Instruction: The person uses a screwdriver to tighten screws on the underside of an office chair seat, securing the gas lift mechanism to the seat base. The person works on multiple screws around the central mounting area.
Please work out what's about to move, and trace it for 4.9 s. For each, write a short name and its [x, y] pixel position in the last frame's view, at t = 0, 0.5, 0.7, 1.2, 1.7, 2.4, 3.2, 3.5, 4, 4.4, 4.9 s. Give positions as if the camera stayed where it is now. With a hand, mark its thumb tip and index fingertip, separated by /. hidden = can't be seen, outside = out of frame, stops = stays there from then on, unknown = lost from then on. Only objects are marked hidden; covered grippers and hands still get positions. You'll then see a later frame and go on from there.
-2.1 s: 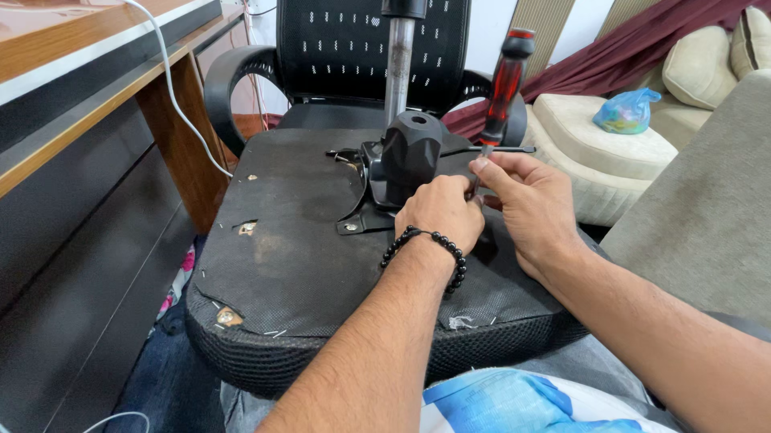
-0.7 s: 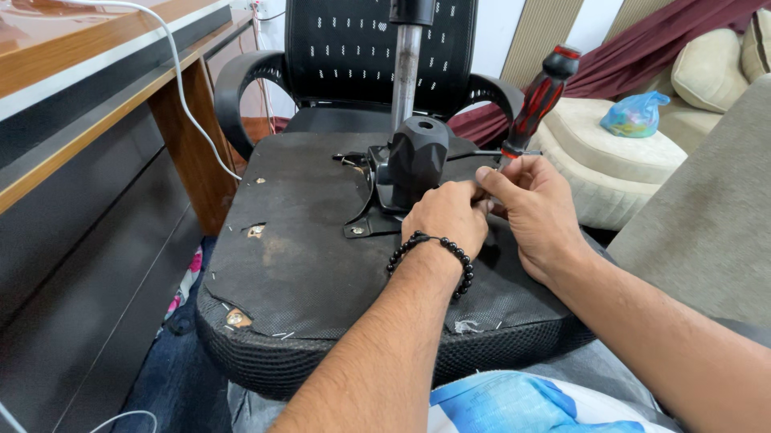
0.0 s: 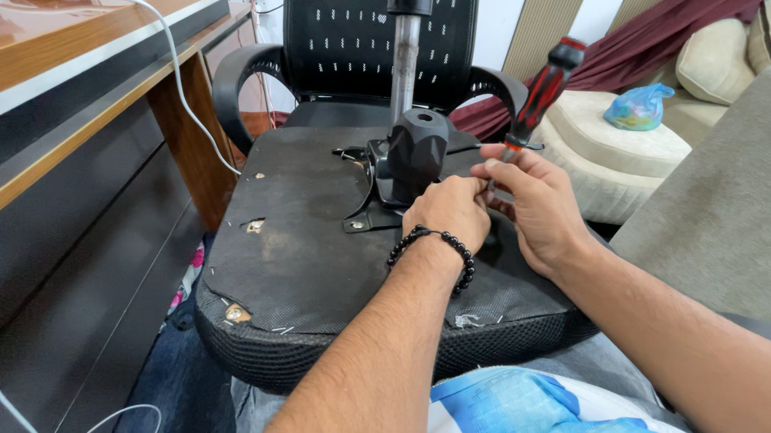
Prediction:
red and black screwdriver: [529, 118] [532, 126] [528, 122] [502, 117] [529, 124] [524, 126] [503, 120] [504, 121] [521, 126] [497, 121] [503, 122]
left hand: [482, 197]/[487, 190] [481, 207]/[488, 192] [489, 197]/[485, 191] [495, 200]/[486, 196] [495, 199]/[489, 197] [492, 198]/[489, 193] [483, 201]/[484, 195] [482, 209]/[482, 193] [491, 200]/[481, 203] stops
right hand: [497, 166]/[488, 157] [489, 169]/[512, 172] [499, 163]/[496, 157] [484, 164]/[492, 168] [487, 166]/[503, 167] [490, 167]/[492, 162] [486, 171]/[476, 163] [490, 168]/[473, 167] [483, 167]/[495, 168] [482, 171]/[482, 168] [481, 167]/[480, 172]

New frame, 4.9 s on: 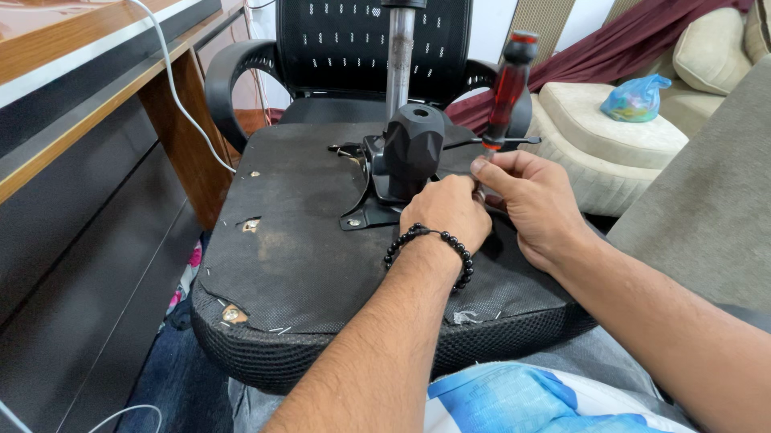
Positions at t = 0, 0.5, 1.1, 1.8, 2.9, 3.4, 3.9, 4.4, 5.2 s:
red and black screwdriver: [500, 115] [501, 113] [509, 111] [505, 114] [510, 108] [525, 113] [527, 113] [526, 114] [515, 111]
right hand: [478, 162]/[477, 167] [484, 162]/[488, 159] [495, 157]/[477, 160] [481, 160]/[469, 162] [486, 163]/[491, 159] [488, 162]/[493, 151] [497, 157]/[490, 149] [491, 156]/[497, 147] [486, 163]/[496, 148]

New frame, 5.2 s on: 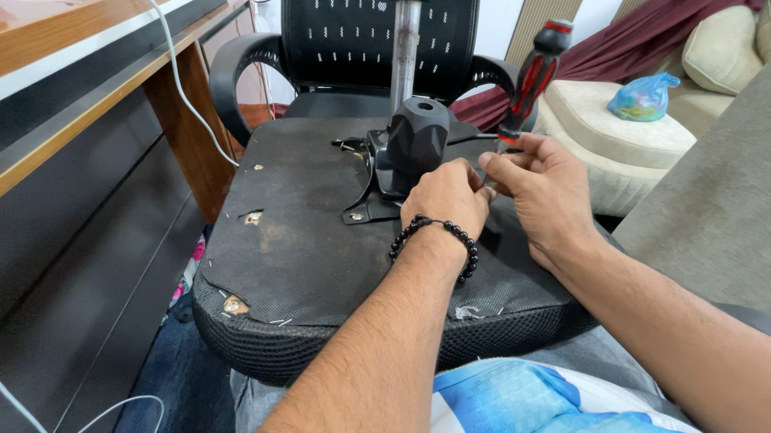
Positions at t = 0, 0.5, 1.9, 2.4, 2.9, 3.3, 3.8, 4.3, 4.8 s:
red and black screwdriver: [520, 106] [534, 103] [494, 103] [489, 102] [498, 104] [514, 105] [525, 106] [522, 110] [516, 111]
right hand: [491, 159]/[501, 144] [493, 153]/[490, 149] [490, 157]/[478, 156] [482, 157]/[470, 156] [482, 158]/[471, 156] [497, 155]/[482, 153] [492, 157]/[485, 151] [483, 156]/[494, 161] [481, 159]/[487, 168]

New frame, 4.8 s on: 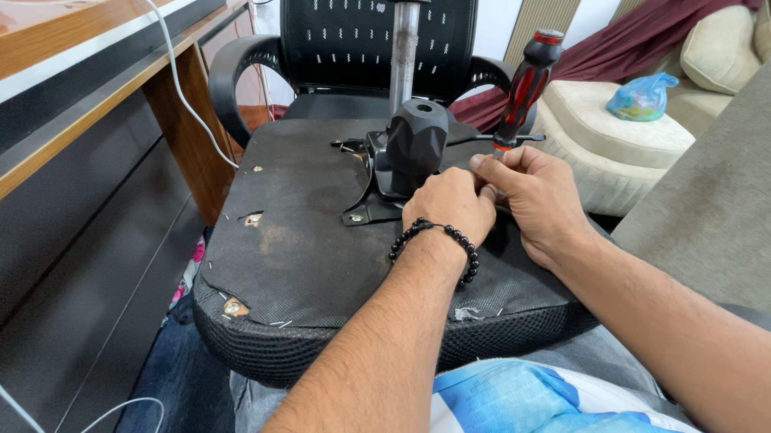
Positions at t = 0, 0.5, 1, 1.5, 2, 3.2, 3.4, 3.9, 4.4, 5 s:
red and black screwdriver: [514, 113] [484, 109] [528, 113] [527, 111] [512, 107] [509, 113] [509, 108] [527, 109] [518, 105] [508, 103]
left hand: [495, 192]/[481, 197] [485, 185]/[474, 193] [490, 196]/[480, 195] [485, 195]/[484, 188] [484, 196]/[471, 193] [501, 191]/[467, 190] [493, 189]/[470, 184] [490, 191]/[475, 192] stops
right hand: [480, 161]/[486, 170] [484, 156]/[467, 159] [487, 155]/[489, 150] [498, 155]/[504, 136] [493, 152]/[506, 123] [484, 158]/[490, 157] [489, 155]/[480, 163] [491, 159]/[486, 156] [493, 159]/[499, 136] [492, 150]/[478, 159]

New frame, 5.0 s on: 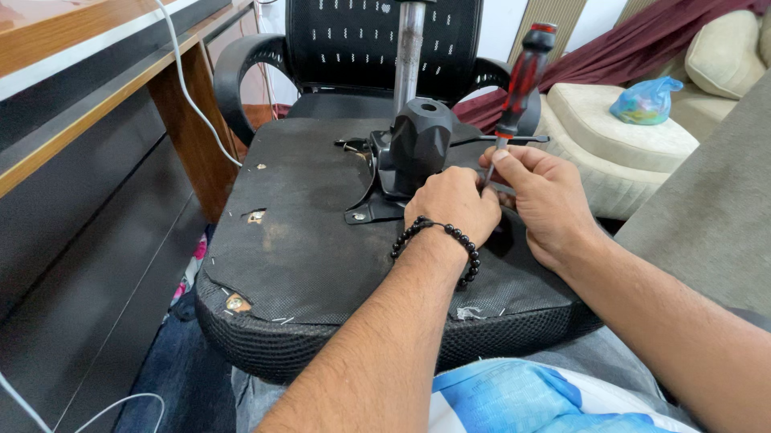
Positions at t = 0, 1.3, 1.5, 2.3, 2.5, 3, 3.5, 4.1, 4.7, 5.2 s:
red and black screwdriver: [514, 105] [517, 103] [509, 104] [504, 104] [498, 103] [513, 104] [514, 102] [522, 103] [516, 102] [514, 101]

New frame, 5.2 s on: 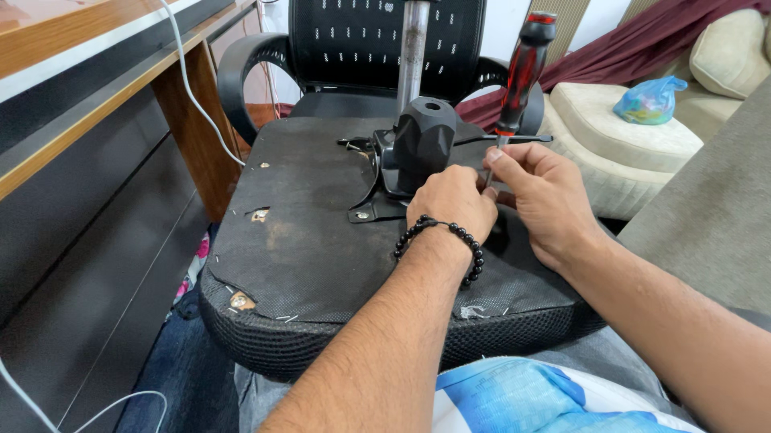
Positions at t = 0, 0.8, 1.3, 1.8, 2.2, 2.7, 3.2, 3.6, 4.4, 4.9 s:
red and black screwdriver: [514, 101] [508, 99] [507, 109] [509, 101] [536, 105] [534, 110] [497, 105] [513, 114] [561, 124] [572, 119]
left hand: [494, 192]/[484, 190] [495, 192]/[485, 187] [499, 188]/[481, 190] [500, 189]/[480, 190] [489, 197]/[489, 194] [492, 193]/[491, 185] [496, 197]/[487, 188] [489, 194]/[484, 188] [493, 190]/[485, 190] [511, 180]/[502, 184]

